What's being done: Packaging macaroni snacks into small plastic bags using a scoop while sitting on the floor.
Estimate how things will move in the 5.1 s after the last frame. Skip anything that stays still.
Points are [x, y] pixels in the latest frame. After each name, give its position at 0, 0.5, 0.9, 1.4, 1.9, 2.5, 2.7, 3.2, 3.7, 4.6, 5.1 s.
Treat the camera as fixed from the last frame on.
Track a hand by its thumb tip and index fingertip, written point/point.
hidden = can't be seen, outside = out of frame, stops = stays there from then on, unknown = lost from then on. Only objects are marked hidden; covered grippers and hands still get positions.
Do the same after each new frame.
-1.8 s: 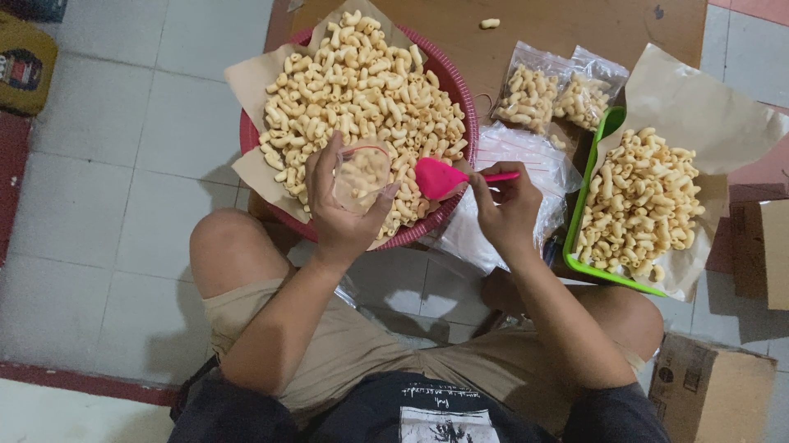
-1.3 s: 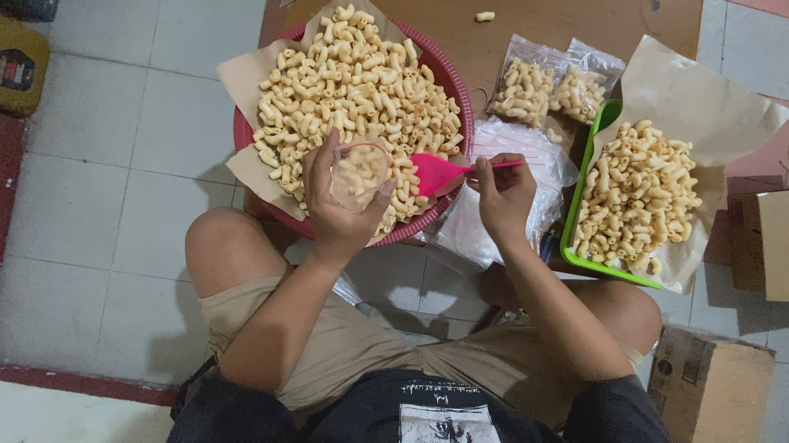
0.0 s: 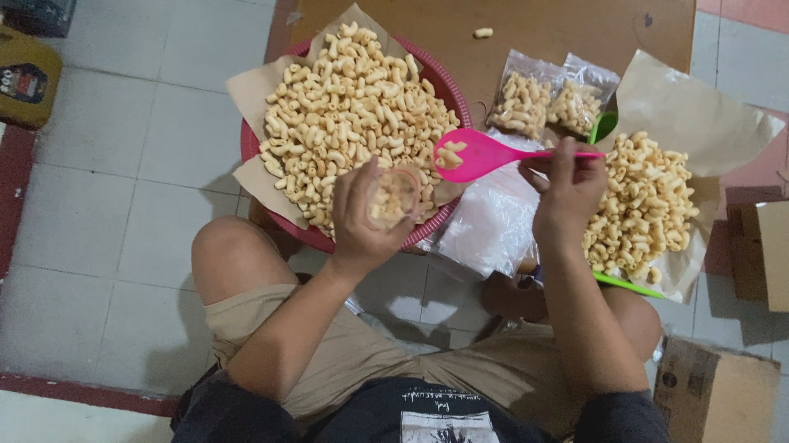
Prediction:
pink plastic scoop: [499, 155] [468, 191] [479, 179] [455, 177] [444, 176] [448, 175] [454, 170] [442, 181] [442, 177] [453, 172] [510, 160]
small clear zip bag: [392, 201] [399, 198] [355, 182] [357, 182] [356, 183] [357, 181] [360, 183] [359, 184] [358, 182] [359, 181] [396, 200]
left hand: [417, 209]/[376, 157] [426, 205]/[381, 157] [392, 186]/[327, 141] [395, 187]/[332, 140] [392, 187]/[332, 142] [395, 187]/[334, 142] [397, 187]/[338, 142] [396, 188]/[336, 144] [397, 188]/[335, 142] [394, 186]/[335, 141] [428, 210]/[380, 161]
right hand: [573, 138]/[566, 151] [505, 215]/[532, 205] [503, 174]/[523, 171] [495, 160]/[498, 168] [481, 165]/[486, 169] [492, 160]/[492, 165] [504, 152]/[501, 161] [467, 176]/[480, 174] [474, 168]/[482, 168] [503, 155]/[500, 161] [597, 163]/[590, 166]

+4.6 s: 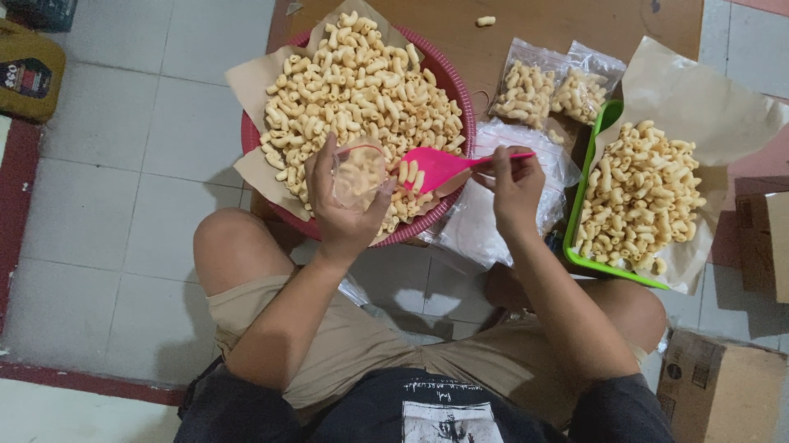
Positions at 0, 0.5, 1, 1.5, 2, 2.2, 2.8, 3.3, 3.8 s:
pink plastic scoop: [454, 165] [512, 153] [508, 166] [446, 172] [460, 167] [474, 159] [466, 185] [461, 175] [447, 178]
small clear zip bag: [357, 175] [396, 194] [375, 182] [359, 178] [361, 177] [364, 179] [389, 193] [353, 178] [358, 176]
left hand: [394, 180]/[333, 134] [428, 204]/[379, 154] [405, 191]/[351, 143] [396, 183]/[334, 137] [397, 183]/[334, 135] [400, 184]/[339, 137] [424, 200]/[371, 153] [390, 181]/[324, 137] [395, 181]/[330, 135]
right hand: [504, 147]/[502, 154] [601, 154]/[594, 158] [542, 188]/[568, 177] [476, 158]/[484, 161] [507, 147]/[508, 154] [528, 139]/[526, 150] [498, 221]/[531, 200] [481, 164]/[497, 164] [473, 171]/[486, 169]

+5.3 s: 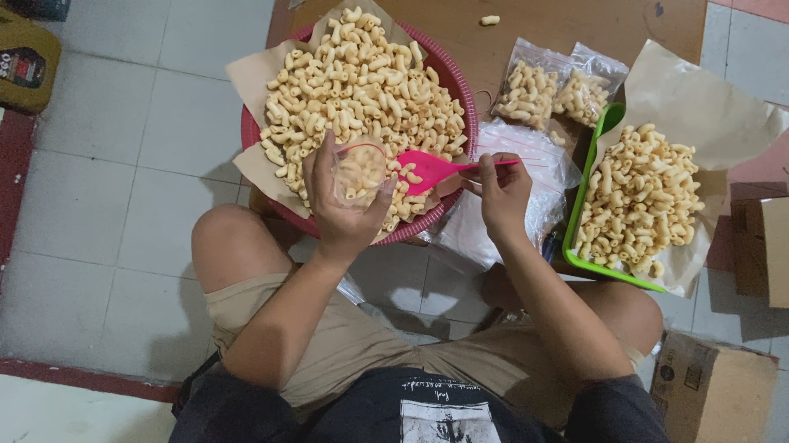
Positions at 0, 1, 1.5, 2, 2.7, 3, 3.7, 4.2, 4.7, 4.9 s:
pink plastic scoop: [444, 169] [494, 140] [464, 187] [460, 171] [439, 169] [438, 164] [511, 149] [511, 165] [441, 171] [439, 174]
small clear zip bag: [359, 174] [377, 180] [388, 189] [349, 169] [350, 167] [350, 167] [388, 185] [377, 179] [357, 173] [358, 173]
left hand: [397, 178]/[332, 131] [409, 189]/[351, 138] [421, 193]/[367, 146] [390, 172]/[320, 127] [389, 171]/[321, 125] [390, 172]/[321, 125] [422, 195]/[371, 145] [406, 186]/[347, 137] [396, 178]/[331, 130] [396, 178]/[329, 130]
right hand: [487, 154]/[487, 161] [555, 133]/[553, 141] [495, 224]/[525, 204] [483, 164]/[498, 164] [471, 161]/[477, 162] [483, 155]/[483, 158] [599, 158]/[594, 160] [548, 186]/[572, 179] [470, 160]/[477, 161] [471, 163]/[477, 165]

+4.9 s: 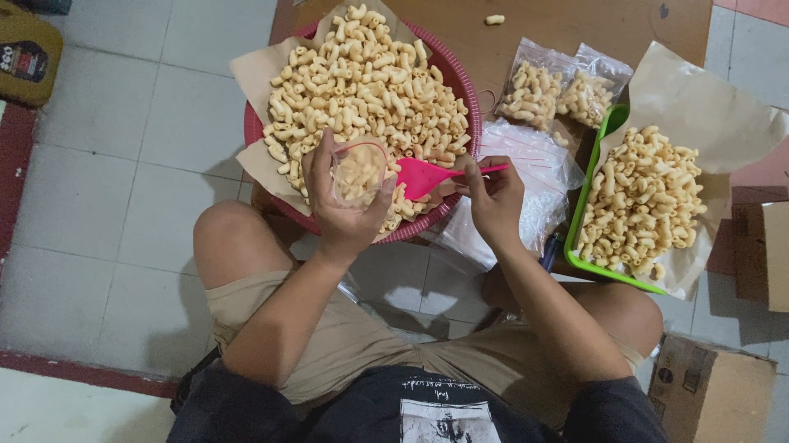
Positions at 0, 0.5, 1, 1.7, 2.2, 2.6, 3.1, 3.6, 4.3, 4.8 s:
pink plastic scoop: [440, 175] [439, 176] [441, 174] [477, 148] [477, 176] [509, 160] [445, 172] [464, 162] [458, 165] [447, 173]
small clear zip bag: [359, 174] [354, 170] [353, 169] [367, 179] [389, 190] [365, 178] stops
left hand: [397, 179]/[330, 130] [395, 175]/[326, 129] [393, 175]/[326, 129] [401, 182]/[341, 133] [421, 194]/[369, 148] [400, 180]/[336, 133] [394, 178]/[327, 132] [397, 180]/[331, 135] stops
right hand: [472, 164]/[478, 166] [472, 163]/[477, 167] [485, 156]/[484, 164] [540, 132]/[533, 143] [524, 201]/[544, 188] [542, 156]/[557, 164] [473, 158]/[479, 162] [511, 143]/[510, 151] [505, 147]/[503, 154] [475, 161]/[483, 162]

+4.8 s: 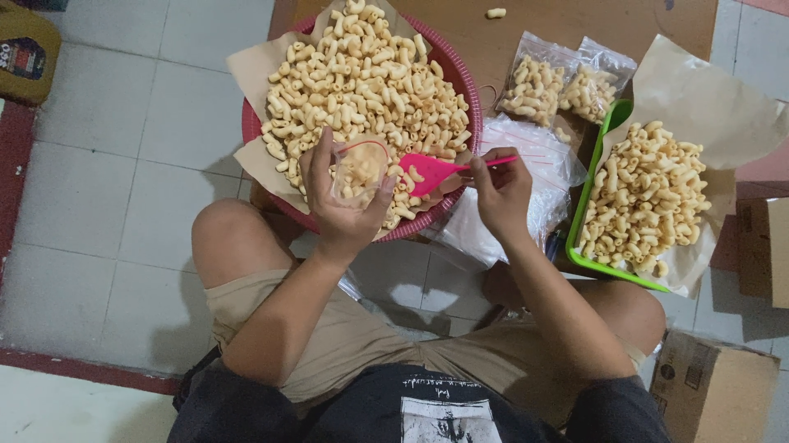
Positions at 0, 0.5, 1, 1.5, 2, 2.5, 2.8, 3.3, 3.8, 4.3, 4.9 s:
pink plastic scoop: [446, 170] [454, 162] [446, 162] [455, 161] [527, 138] [513, 165] [470, 167] [442, 169] [439, 169] [443, 167] [498, 143]
small clear zip bag: [359, 172] [357, 174] [357, 173] [359, 175] [396, 189] [387, 187] [347, 170] [342, 166] [342, 164] [348, 169] [384, 191]
left hand: [398, 177]/[331, 130] [396, 177]/[328, 131] [396, 177]/[327, 131] [397, 178]/[330, 130] [428, 196]/[376, 145] [417, 192]/[368, 144] [383, 174]/[313, 125] [383, 169]/[311, 120] [383, 168]/[310, 121] [389, 173]/[317, 125] [417, 199]/[360, 150]
right hand: [475, 157]/[483, 158] [502, 144]/[501, 152] [489, 149]/[490, 153] [507, 142]/[503, 151] [625, 143]/[613, 147] [572, 194]/[583, 181] [491, 156]/[506, 156] [471, 159]/[479, 158] [466, 164]/[476, 160] [483, 154]/[485, 159] [568, 130]/[563, 139]

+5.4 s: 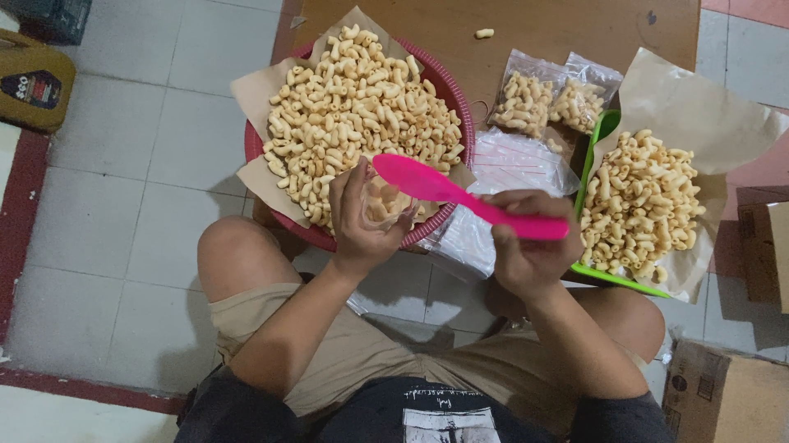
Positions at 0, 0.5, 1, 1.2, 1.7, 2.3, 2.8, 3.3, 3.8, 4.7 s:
pink plastic scoop: [457, 194] [466, 176] [434, 185] [436, 184] [432, 188] [433, 184] [456, 168] [485, 179] [485, 173] [448, 175]
small clear zip bag: [386, 201] [344, 183] [336, 182] [335, 181] [336, 182] [337, 182] [343, 186] [398, 204] [366, 192] [341, 186]
left hand: [418, 205]/[368, 161] [375, 184]/[310, 142] [376, 185]/[304, 145] [376, 184]/[305, 144] [375, 186]/[306, 145] [375, 184]/[306, 145] [379, 188]/[313, 145] [427, 212]/[378, 167] [396, 196]/[337, 154] [377, 189]/[308, 148]
right hand: [489, 226]/[518, 210] [494, 169]/[507, 166] [469, 169]/[472, 173] [478, 164]/[480, 173] [458, 178]/[468, 178] [477, 165]/[476, 173] [507, 151]/[505, 159] [541, 196]/[554, 186] [515, 173]/[530, 171] [488, 162]/[491, 167]

